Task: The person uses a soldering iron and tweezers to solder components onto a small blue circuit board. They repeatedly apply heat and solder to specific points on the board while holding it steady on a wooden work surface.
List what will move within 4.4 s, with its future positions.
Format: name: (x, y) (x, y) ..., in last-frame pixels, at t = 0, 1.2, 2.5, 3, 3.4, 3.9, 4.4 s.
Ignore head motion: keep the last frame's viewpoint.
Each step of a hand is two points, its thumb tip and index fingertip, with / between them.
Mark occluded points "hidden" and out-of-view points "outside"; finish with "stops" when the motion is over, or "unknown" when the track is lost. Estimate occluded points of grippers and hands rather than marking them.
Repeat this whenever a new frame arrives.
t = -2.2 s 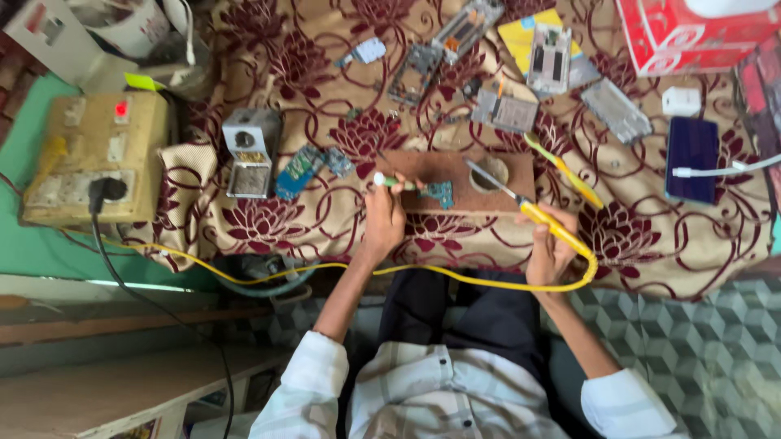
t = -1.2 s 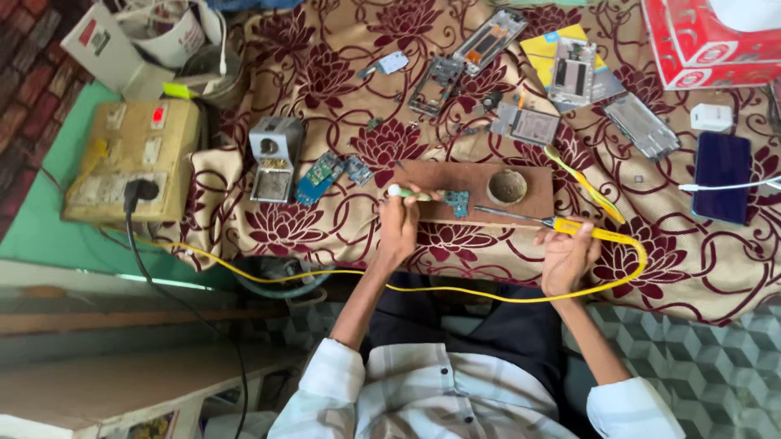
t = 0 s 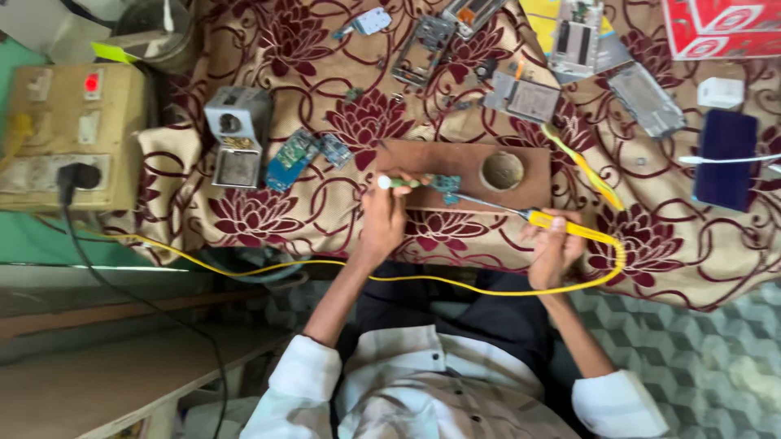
yellow soldering iron: (544, 221) (521, 209) (538, 219) (529, 207) (524, 238) (532, 233) (592, 215)
green hand tool with white cap: (400, 183) (410, 189) (397, 176) (413, 204) (417, 156) (407, 167) (417, 181)
small blue circuit board: (447, 185) (447, 185) (453, 182) (448, 181) (447, 178) (452, 174) (462, 180)
left hand: (399, 189)/(404, 182) (408, 190)/(416, 182) (395, 173)/(404, 170) (414, 206)/(418, 200) (413, 170)/(420, 155) (406, 164)/(413, 160) (418, 182)/(425, 179)
right hand: (559, 222)/(547, 216) (524, 207)/(533, 214) (549, 219)/(544, 215) (537, 213)/(534, 201) (537, 243)/(530, 231) (543, 239)/(538, 227) (606, 221)/(599, 214)

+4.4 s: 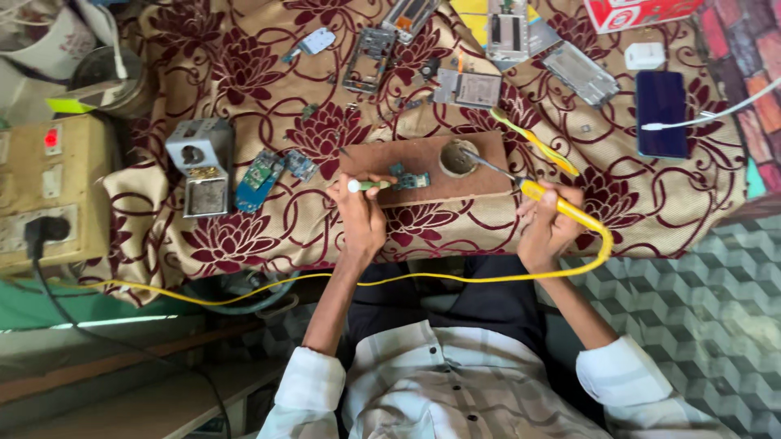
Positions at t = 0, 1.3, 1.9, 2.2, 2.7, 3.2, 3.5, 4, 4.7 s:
yellow soldering iron: (536, 190) (489, 236) (495, 229) (508, 226) (524, 222) (523, 218) (520, 217) (544, 216) (534, 188)
left hand: (368, 186)/(375, 183) (367, 189)/(374, 185) (367, 191)/(375, 183) (354, 187)/(353, 182) (363, 190)/(363, 185) (364, 189)/(370, 185) (368, 197)/(374, 194) stops
right hand: (548, 193)/(542, 189) (486, 242)/(493, 229) (494, 239)/(498, 223) (504, 238)/(511, 220) (521, 232)/(528, 214) (526, 226)/(529, 210) (526, 226)/(529, 210) (544, 228)/(552, 209) (545, 193)/(541, 184)

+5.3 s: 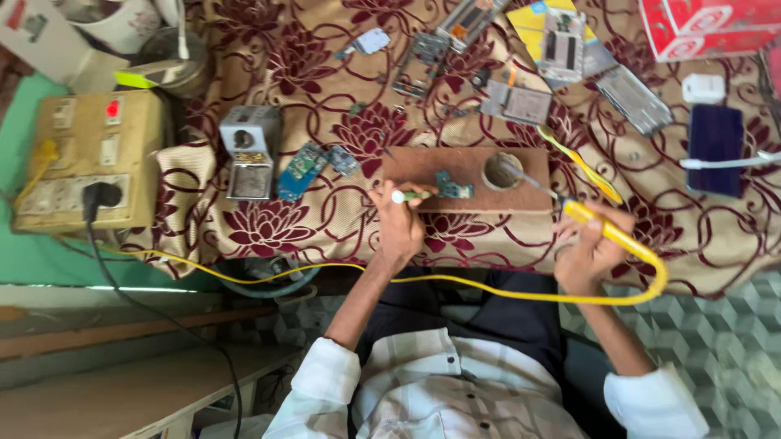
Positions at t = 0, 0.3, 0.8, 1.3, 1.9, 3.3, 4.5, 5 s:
yellow soldering iron: (580, 212) (542, 215) (537, 216) (523, 214) stops
left hand: (410, 198)/(416, 195) (405, 209)/(419, 194) (405, 207)/(414, 194) (401, 202)/(410, 200) (403, 204)/(416, 199) (403, 212)/(405, 201) (403, 206)/(410, 203) (406, 212)/(416, 199)
right hand: (593, 217)/(589, 203) (560, 221)/(549, 207) (555, 216)/(539, 205) (534, 219)/(524, 204) stops

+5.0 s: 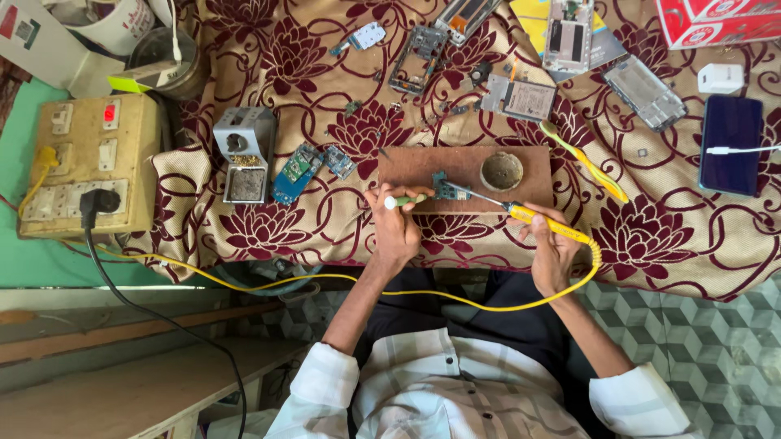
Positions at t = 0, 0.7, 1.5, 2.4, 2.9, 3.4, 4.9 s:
yellow soldering iron: (525, 215) (546, 216) (527, 225) (568, 224) (630, 221) (606, 215) (595, 223)
green hand tool with white cap: (404, 201) (406, 206) (406, 205) (409, 201) (408, 201) (409, 198) (433, 204)
small blue circuit board: (449, 189) (449, 189) (449, 189) (449, 189) (449, 189) (449, 189) (481, 191)
left hand: (406, 212)/(416, 198) (408, 215)/(410, 201) (407, 213)/(406, 205) (409, 206)/(414, 202) (411, 210)/(417, 199) (410, 202)/(416, 196) (432, 213)/(436, 201)
right hand: (538, 219)/(527, 207) (554, 220)/(542, 208) (551, 223)/(539, 215) (582, 229)/(579, 219) (673, 250)/(637, 218) (657, 213)/(619, 220) (615, 232)/(605, 220)

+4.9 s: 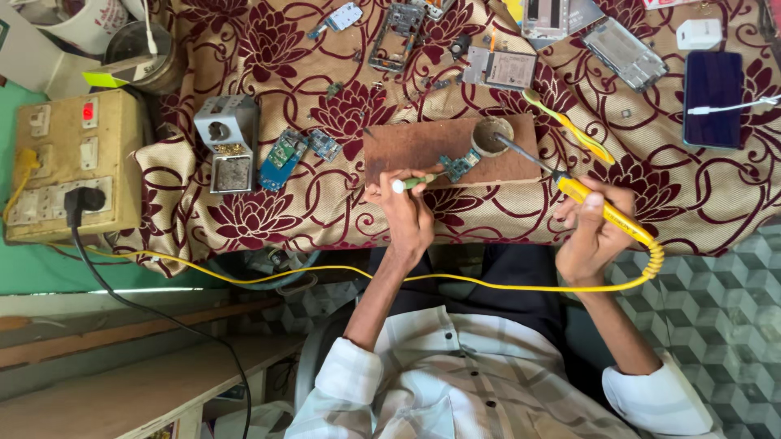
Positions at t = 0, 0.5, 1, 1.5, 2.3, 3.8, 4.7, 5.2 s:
yellow soldering iron: (575, 189) (580, 193) (588, 192) (579, 206) (580, 200) (546, 194) stops
green hand tool with white cap: (412, 183) (411, 164) (399, 185) (411, 165) (407, 174) (404, 174) stops
small blue circuit board: (459, 165) (439, 161) stops
left hand: (413, 192)/(415, 179) (412, 176)/(419, 161) (399, 189)/(400, 179) (409, 178)/(418, 161) (406, 186)/(416, 170) (402, 194)/(411, 175) stops
right hand: (595, 196)/(585, 185) (603, 202)/(594, 189) (607, 208)/(598, 190) (587, 224)/(589, 199) (607, 205)/(594, 195) (574, 196)/(548, 187) stops

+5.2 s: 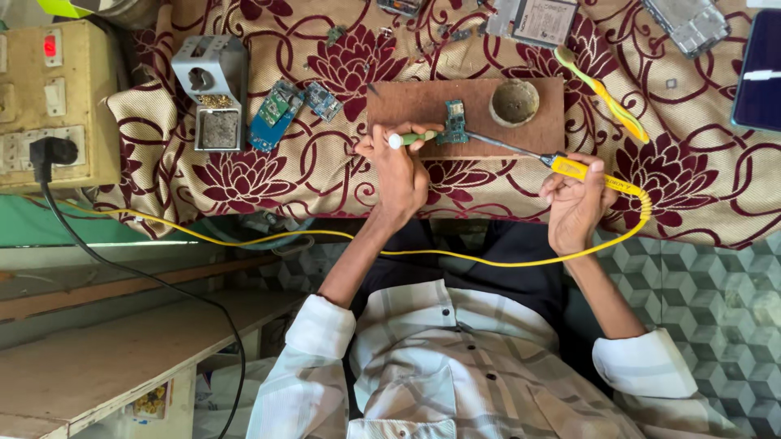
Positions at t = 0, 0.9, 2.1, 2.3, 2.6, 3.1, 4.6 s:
yellow soldering iron: (570, 168) (566, 174) (541, 144) (532, 129) (533, 135) (532, 157) (602, 129)
right hand: (604, 168)/(571, 159) (591, 169)/(568, 168) (548, 129)/(550, 150) (528, 113)/(544, 144) (531, 114)/(538, 142) (539, 150)/(544, 154) (634, 115)/(606, 141)

